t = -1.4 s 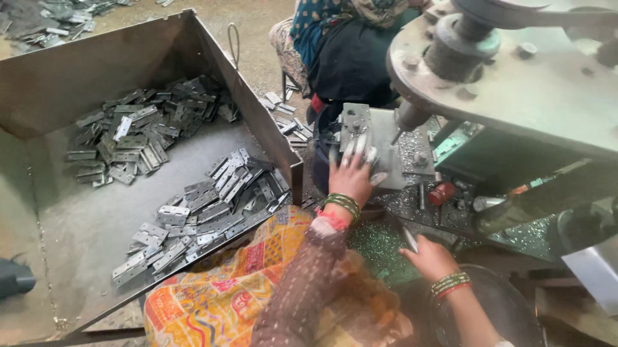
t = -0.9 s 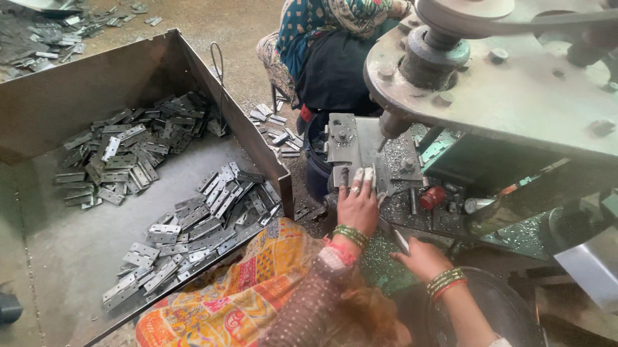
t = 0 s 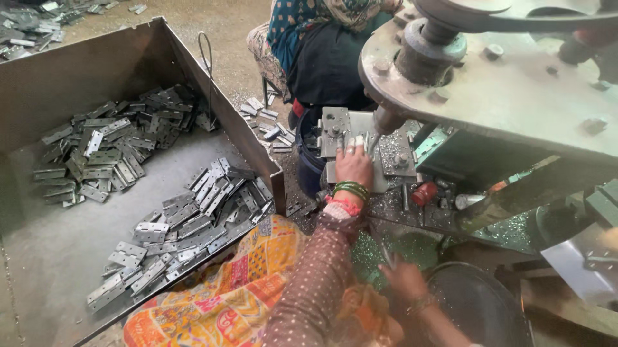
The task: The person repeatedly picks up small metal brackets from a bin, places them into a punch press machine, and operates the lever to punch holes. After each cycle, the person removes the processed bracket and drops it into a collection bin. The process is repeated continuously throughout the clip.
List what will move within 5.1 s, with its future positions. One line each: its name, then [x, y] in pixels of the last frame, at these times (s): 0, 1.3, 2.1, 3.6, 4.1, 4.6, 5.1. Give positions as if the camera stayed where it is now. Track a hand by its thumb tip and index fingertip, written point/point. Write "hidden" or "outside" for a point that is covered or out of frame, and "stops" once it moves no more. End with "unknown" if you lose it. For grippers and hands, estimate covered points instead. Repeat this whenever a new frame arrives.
metal press lever: [386, 254] [392, 240] [391, 242] [386, 257] [400, 247] stops
steel hinge bracket: [360, 145] [366, 161] [362, 159] [360, 139] hidden hidden hidden
steel hinge bracket: hidden hidden hidden hidden hidden [209, 195] [274, 162]
left hand: [367, 162]/[365, 160] [381, 170]/[376, 165] [367, 176]/[364, 171] [368, 160]/[364, 158] [354, 166]/[354, 148] [229, 205]/[211, 187] [271, 185]/[273, 168]
right hand: [382, 265]/[395, 261] [385, 256]/[401, 253] [387, 259]/[402, 257] [381, 266]/[393, 260] [391, 258]/[406, 252] [394, 252]/[409, 251] [390, 252]/[407, 254]

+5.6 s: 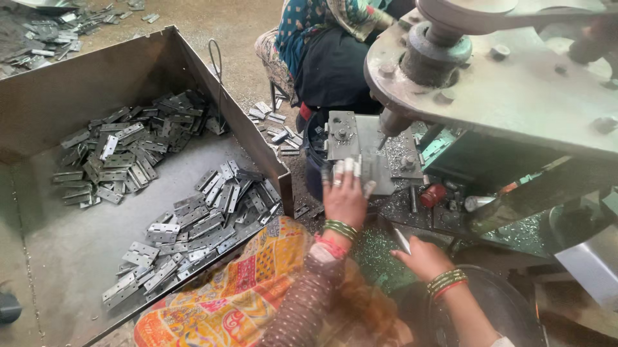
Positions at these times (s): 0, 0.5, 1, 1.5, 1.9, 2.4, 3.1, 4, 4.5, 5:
metal press lever: [402, 240] [399, 254] [395, 256] [399, 256] [395, 259] [400, 241] [399, 244] [396, 252] stops
steel hinge bracket: [355, 169] [367, 158] [366, 155] [369, 146] [366, 141] [384, 187] [367, 175] [366, 159] [367, 157] [367, 146]
left hand: [374, 184]/[356, 168] [377, 170]/[371, 161] [378, 171]/[371, 165] [373, 169]/[371, 162] [372, 162]/[369, 157] [383, 201]/[385, 188] [379, 193]/[370, 176] [373, 174]/[372, 170] [374, 173]/[372, 164] [374, 168]/[369, 165]
right hand: [394, 254]/[413, 251] [393, 263]/[407, 260] [393, 265]/[403, 259] [392, 265]/[403, 265] [390, 267]/[400, 262] [394, 256]/[409, 252] [395, 257]/[408, 254] [390, 262]/[403, 263] [388, 265]/[401, 254] [391, 267]/[402, 265]

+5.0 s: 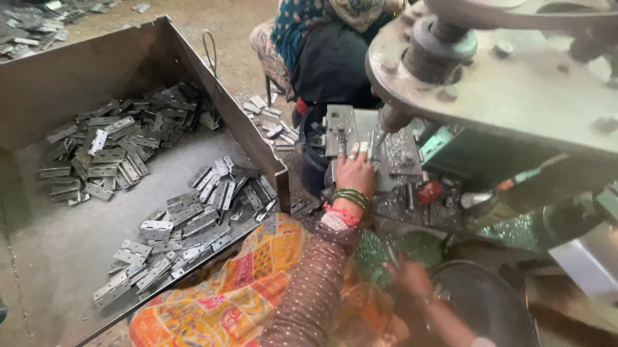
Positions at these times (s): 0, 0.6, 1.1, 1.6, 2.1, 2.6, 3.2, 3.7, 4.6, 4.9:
metal press lever: [391, 254] [394, 242] [405, 236] [405, 238] [402, 243] [395, 240] [389, 256] [390, 260] [398, 241] [396, 241]
steel hinge bracket: hidden hidden hidden [217, 177] [367, 167] [364, 159] [367, 154] [367, 150] [374, 183] [374, 171]
left hand: [371, 167]/[366, 163] [365, 160]/[367, 153] [284, 174]/[264, 163] [220, 192]/[220, 177] [375, 183]/[361, 163] [373, 177]/[368, 170] [374, 177]/[370, 170] [372, 168]/[369, 162] [382, 202]/[383, 182] [387, 179]/[388, 167]
right hand: [385, 265]/[397, 263] [391, 258]/[405, 254] [397, 252]/[412, 246] [397, 252]/[413, 249] [395, 254]/[411, 249] [391, 257]/[405, 249] [384, 267]/[398, 262] [386, 270]/[398, 262] [391, 256]/[406, 252] [389, 256]/[405, 251]

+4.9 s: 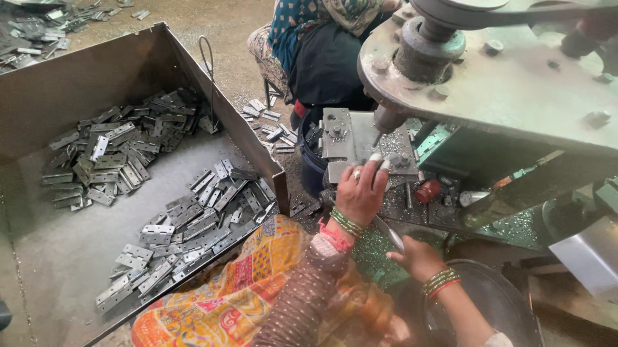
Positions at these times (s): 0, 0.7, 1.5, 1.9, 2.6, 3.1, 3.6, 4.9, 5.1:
steel hinge bracket: [369, 170] [362, 159] [360, 146] [361, 145] [339, 126] hidden hidden hidden hidden
steel hinge bracket: hidden hidden hidden hidden hidden [213, 194] [209, 192] [352, 153] [355, 154]
left hand: [382, 177]/[383, 166] [369, 177]/[367, 165] [366, 163]/[364, 160] [370, 168]/[366, 165] [353, 155]/[352, 135] [232, 205]/[223, 188] [213, 194]/[206, 184] [350, 161]/[352, 151] [346, 161]/[350, 151]
right hand: [389, 254]/[404, 249] [388, 263]/[400, 259] [391, 259]/[405, 252] [392, 257]/[403, 250] [392, 250]/[410, 242] [396, 251]/[411, 246] [397, 251]/[411, 246] [392, 241]/[401, 225] [397, 235]/[402, 221]

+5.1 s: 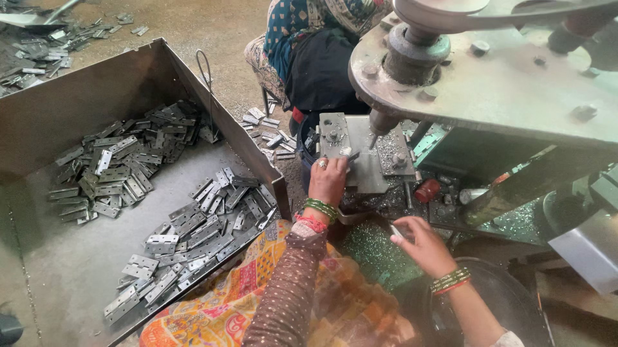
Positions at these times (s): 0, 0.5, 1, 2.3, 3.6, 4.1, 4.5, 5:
metal press lever: [396, 232] hidden hidden hidden [391, 255] [385, 261] [386, 259] [390, 257]
steel hinge bracket: [348, 159] [388, 212] [371, 225] [363, 238] [355, 161] [353, 165] [352, 151] [353, 144]
left hand: [339, 166]/[342, 156] [377, 228]/[372, 208] [362, 234]/[361, 212] [345, 227]/[347, 210] [361, 177]/[359, 173] [362, 178]/[358, 171] [357, 167]/[356, 163] [359, 164]/[357, 159]
right hand: [392, 237]/[397, 223] [400, 210]/[393, 202] [384, 226]/[383, 208] [386, 240]/[377, 224] [387, 263]/[398, 259] [385, 269]/[395, 262] stops

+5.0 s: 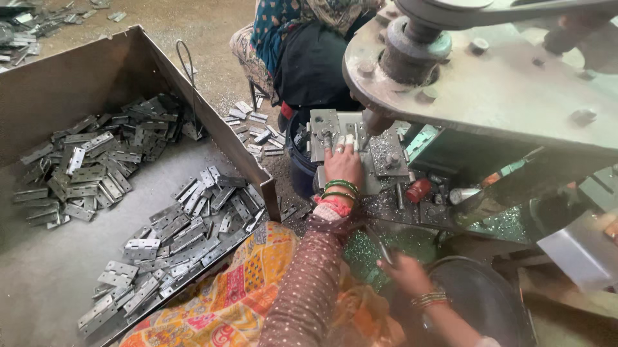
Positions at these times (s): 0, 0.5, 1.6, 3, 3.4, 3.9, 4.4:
metal press lever: [384, 253] [380, 255] [388, 235] [387, 239] [385, 251] [393, 235] [403, 234]
steel hinge bracket: [351, 138] [350, 137] [356, 158] [353, 143] [353, 141] hidden hidden
left hand: [356, 159]/[354, 153] [355, 157]/[355, 153] [354, 174]/[348, 158] [359, 165]/[356, 163] [358, 169]/[358, 164] [313, 168]/[301, 160] [177, 215]/[158, 200]
right hand: [380, 259]/[389, 261] [377, 258]/[388, 255] [383, 247]/[396, 241] [385, 254]/[397, 247] [380, 263]/[392, 264] [385, 244]/[401, 241] [396, 249]/[407, 234]

